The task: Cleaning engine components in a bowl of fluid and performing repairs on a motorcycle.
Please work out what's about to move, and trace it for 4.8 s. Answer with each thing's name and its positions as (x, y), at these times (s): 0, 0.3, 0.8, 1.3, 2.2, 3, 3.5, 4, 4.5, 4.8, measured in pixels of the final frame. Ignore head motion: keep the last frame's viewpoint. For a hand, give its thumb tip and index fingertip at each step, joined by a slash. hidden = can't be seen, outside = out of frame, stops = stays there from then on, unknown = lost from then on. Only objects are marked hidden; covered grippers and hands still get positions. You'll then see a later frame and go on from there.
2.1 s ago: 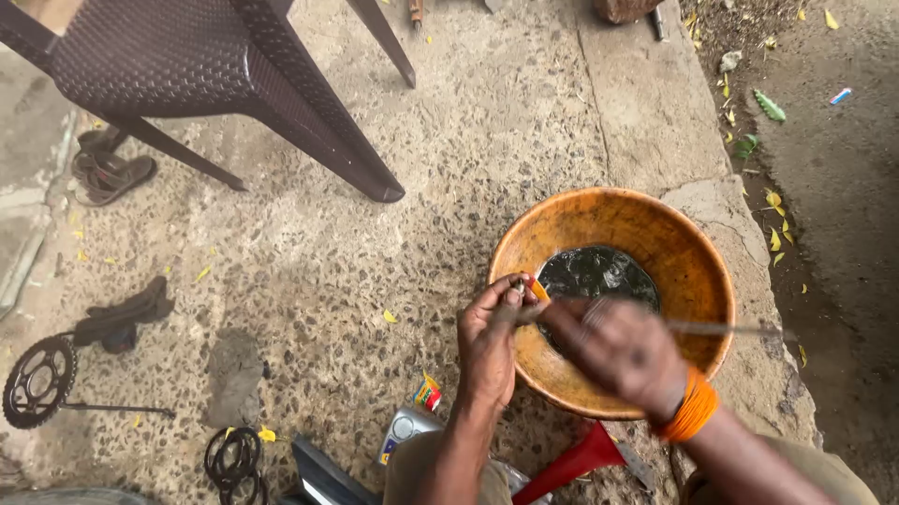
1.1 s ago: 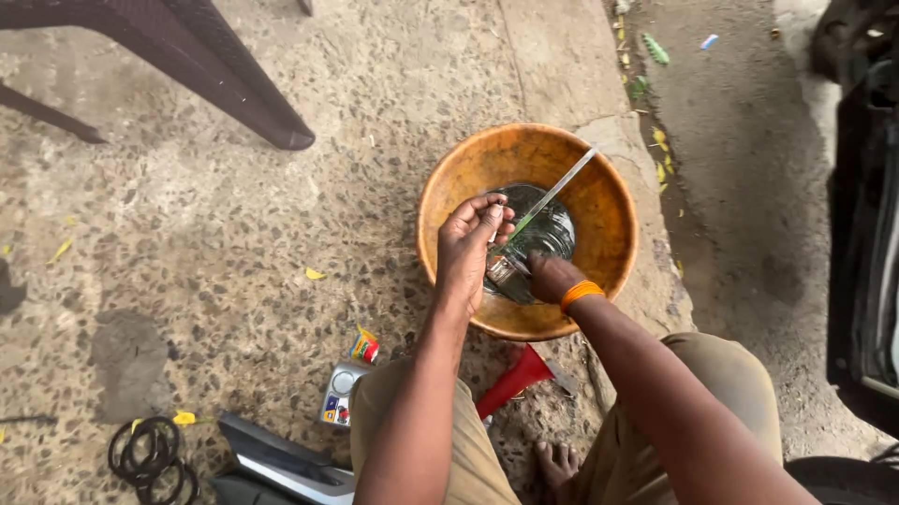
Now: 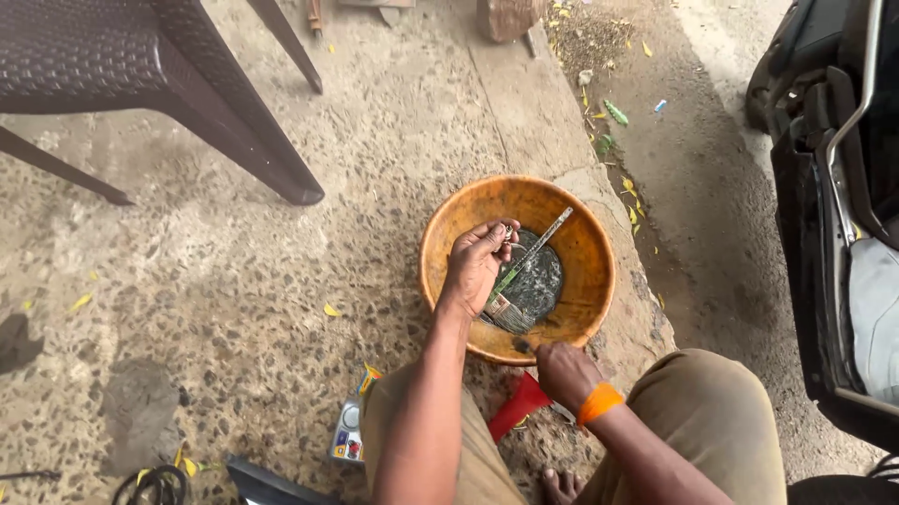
small metal spark plug: (507, 233) (502, 250) hidden hidden hidden (499, 257) (497, 257) hidden hidden hidden
blue toothbrush: (524, 346) (555, 267) (515, 268) (513, 276) (520, 275) (545, 280) (525, 283) (524, 270) (536, 284) (543, 293)
left hand: (501, 229)/(513, 227) (495, 226)/(511, 246) (487, 226)/(504, 245) (482, 226)/(494, 255) (488, 236)/(507, 267) (480, 230)/(505, 254) (477, 235)/(500, 249) (489, 243)/(505, 249) (545, 247)/(547, 258) (513, 227)/(532, 254)
right hand: (559, 347)/(560, 346) (574, 311)/(569, 290) (532, 320)/(526, 292) (535, 336)/(527, 306) (544, 335)/(536, 307) (568, 342)/(563, 309) (549, 349)/(545, 313) (547, 336)/(540, 301) (579, 337)/(573, 320) (588, 302)/(581, 296)

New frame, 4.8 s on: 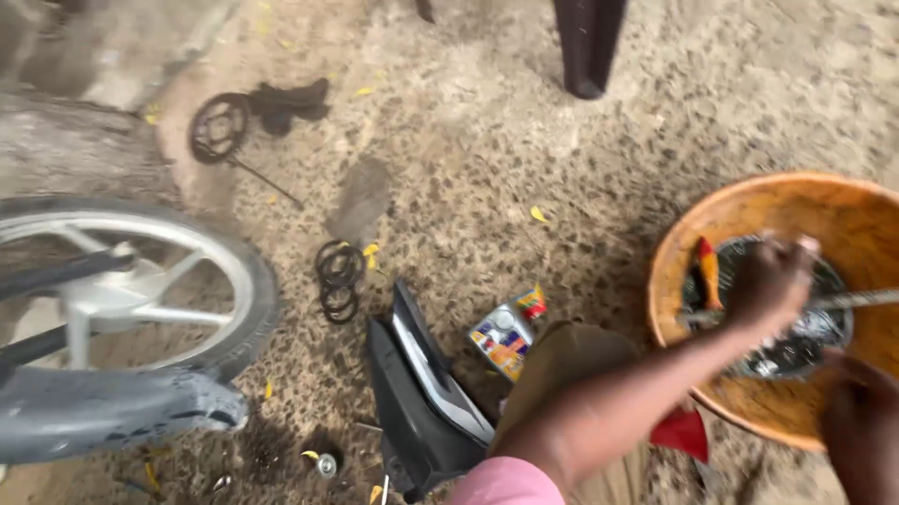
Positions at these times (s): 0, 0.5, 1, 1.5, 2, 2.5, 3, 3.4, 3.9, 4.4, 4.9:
small metal spark plug: hidden hidden hidden hidden (862, 327) (862, 330) (863, 338) (853, 330) (850, 333) (813, 300) (843, 324)
hacksaw blade: (822, 303) (834, 304) outside outside outside outside outside (893, 348) (882, 348) (846, 380) (892, 345)
blue toothbrush: (855, 321) (868, 339) stops
left hand: (803, 245)/(799, 288) (777, 246)/(777, 270) (791, 228)/(779, 271) (844, 289)/(857, 319) (850, 294)/(873, 329) (852, 301)/(875, 336) (854, 307)/(867, 331) (841, 301)/(858, 327) (835, 299)/(855, 322) (795, 270)/(816, 299) (834, 291)/(852, 319)
right hand: (833, 382)/(824, 371) (749, 328)/(747, 299) outside outside (888, 392)/outside outside (881, 372)/outside (874, 375)/(895, 339) (860, 383)/(874, 351) (845, 416)/(846, 389) (865, 381)/(882, 344)

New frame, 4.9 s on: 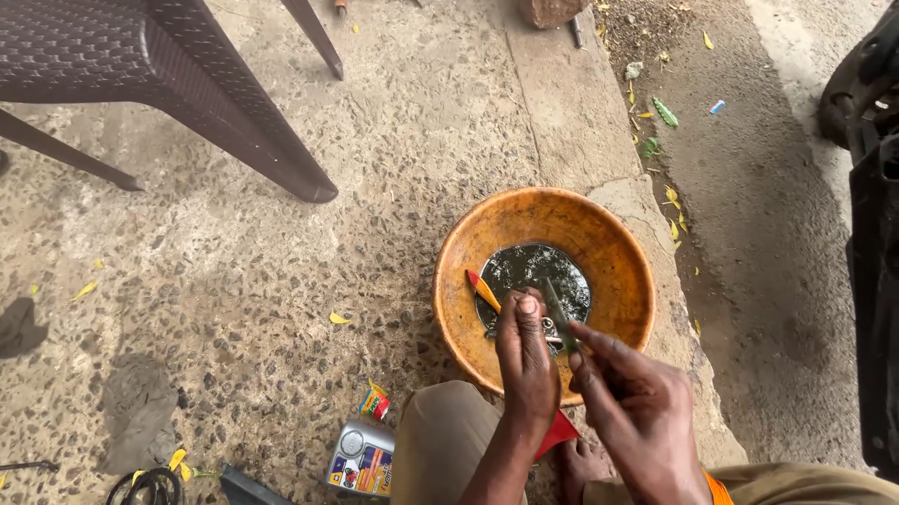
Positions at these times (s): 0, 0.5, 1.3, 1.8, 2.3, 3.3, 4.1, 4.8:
hacksaw blade: (567, 339) (567, 344) (562, 348) (567, 350) (570, 350) (589, 386) (603, 275) (668, 327)
left hand: (524, 303)/(550, 314) (516, 301)/(544, 305) (513, 300)/(540, 296) (534, 299)/(545, 307) (532, 307)/(541, 314) (528, 303)/(539, 309) (513, 305)/(539, 312) (520, 317)/(537, 318)
right hand: (576, 367)/(572, 328) (577, 369)/(574, 332) (570, 365)/(567, 331) (571, 359)/(567, 323) (572, 354)/(563, 323) (571, 350)/(558, 318) (621, 303)/(616, 254) (582, 347)/(557, 302)

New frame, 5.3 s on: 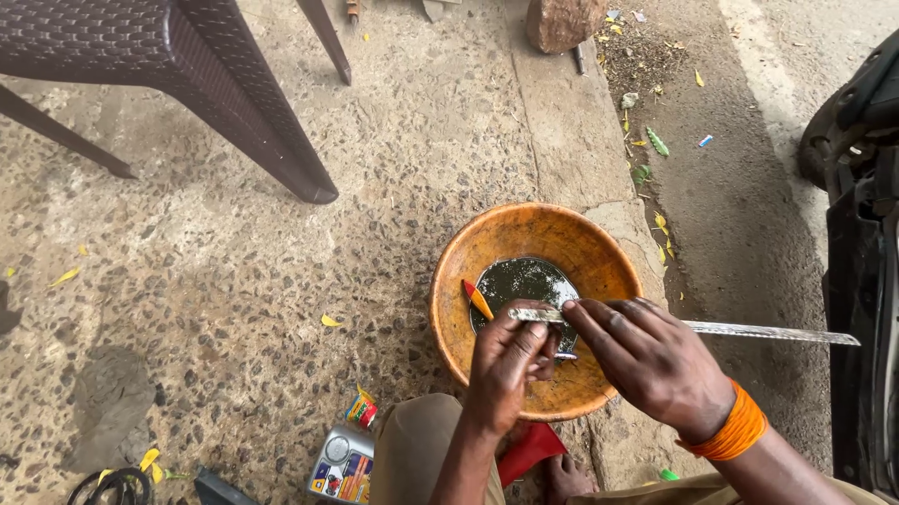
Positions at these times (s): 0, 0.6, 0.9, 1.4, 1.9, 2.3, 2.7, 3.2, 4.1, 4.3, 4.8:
small metal spark plug: (551, 330) (548, 313) (543, 312) (546, 308) (555, 309) (555, 311) (556, 314) (556, 315) (562, 321) (566, 322) (560, 317)
hacksaw blade: (684, 327) (610, 300) (607, 285) (741, 180) (757, 181) (763, 187) (772, 189) (769, 214) (791, 197) (778, 156) (797, 216)
left hand: (538, 326)/(554, 326) (558, 322)/(551, 305) (559, 320)/(545, 304) (556, 321)/(550, 300) (547, 314)/(553, 296) (549, 319)/(554, 300) (551, 322)/(547, 305) (550, 327)/(544, 309) (556, 329)/(554, 314) (557, 333)/(559, 318) (554, 323)/(548, 314)
right hand: (601, 353)/(577, 300) (607, 315)/(593, 284) (611, 313)/(601, 272) (696, 224)/(677, 229) (601, 294)/(592, 286) (599, 300)/(597, 290) (594, 304)/(591, 293) (602, 302)/(600, 295) (600, 311)/(603, 304) (597, 309)/(594, 298) (586, 316)/(584, 306)

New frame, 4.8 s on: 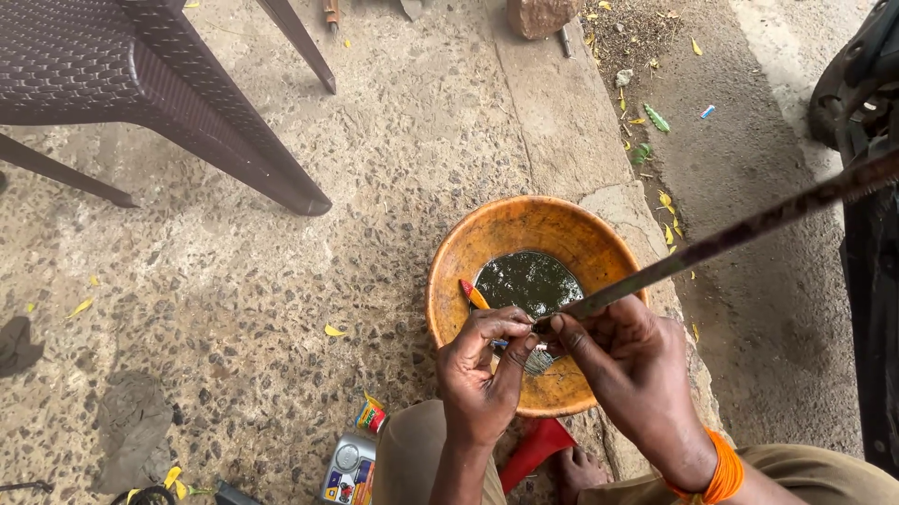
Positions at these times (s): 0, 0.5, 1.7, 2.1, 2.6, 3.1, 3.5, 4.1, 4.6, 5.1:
small metal spark plug: (537, 331) (533, 329) (538, 335) (531, 325) (524, 317) (461, 304) (461, 306) hidden hidden hidden
hacksaw blade: (730, 238) (730, 248) (733, 226) (720, 214) (583, 280) (528, 275) stops
blue toothbrush: (506, 345) (506, 345) (506, 345) (506, 345) (513, 349) (516, 351) (521, 360) (460, 342) (470, 350) (470, 365)
left hand: (531, 338)/(524, 329) (529, 336)/(530, 313) (537, 338)/(544, 324) (542, 330)/(536, 319) (520, 323)/(528, 310) (443, 294)/(464, 293) (448, 277)/(466, 295) (462, 273)/(474, 316) (471, 278)/(474, 322) (462, 282)/(486, 313)
right hand: (562, 328)/(561, 317) (582, 331)/(577, 318) (577, 332)/(573, 314) (565, 328)/(562, 319) (528, 337)/(525, 345) (549, 359)/(549, 355) (538, 359)/(545, 360) (507, 402)/(507, 363) (509, 411)/(508, 378) (513, 416)/(516, 385)

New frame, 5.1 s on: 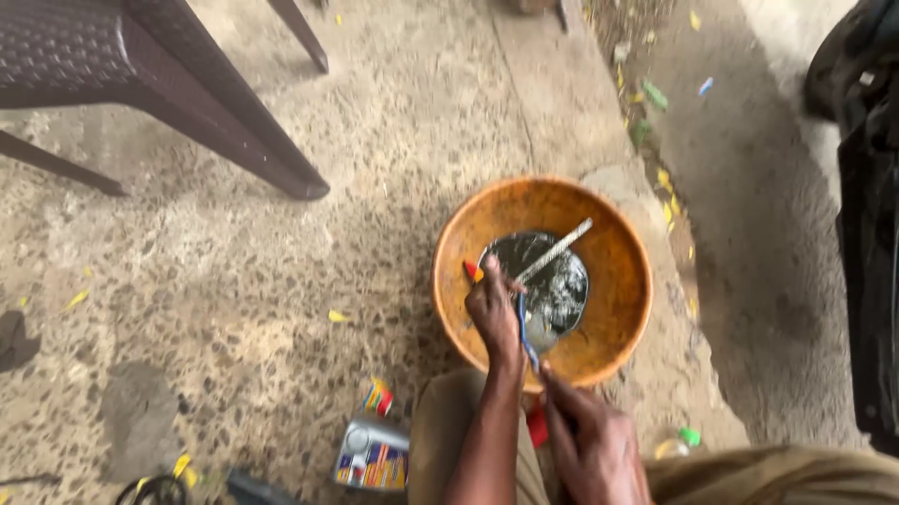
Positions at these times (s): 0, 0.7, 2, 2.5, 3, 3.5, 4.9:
small metal spark plug: hidden hidden hidden (501, 300) hidden hidden (525, 280)
blue toothbrush: (527, 337) (531, 337) (527, 322) (535, 341) (519, 337) (523, 325) (560, 345)
left hand: (489, 260)/(512, 291) (490, 256)/(517, 288) (482, 256)/(497, 295) (465, 259)/(496, 287) (480, 254)/(500, 291) (472, 256)/(495, 283) (520, 272)/(532, 267)
right hand: (552, 389)/(553, 359) (558, 393)/(556, 359) (550, 394)/(547, 356) (559, 409)/(556, 372) (548, 412)/(541, 373) (549, 397)/(546, 374) unknown

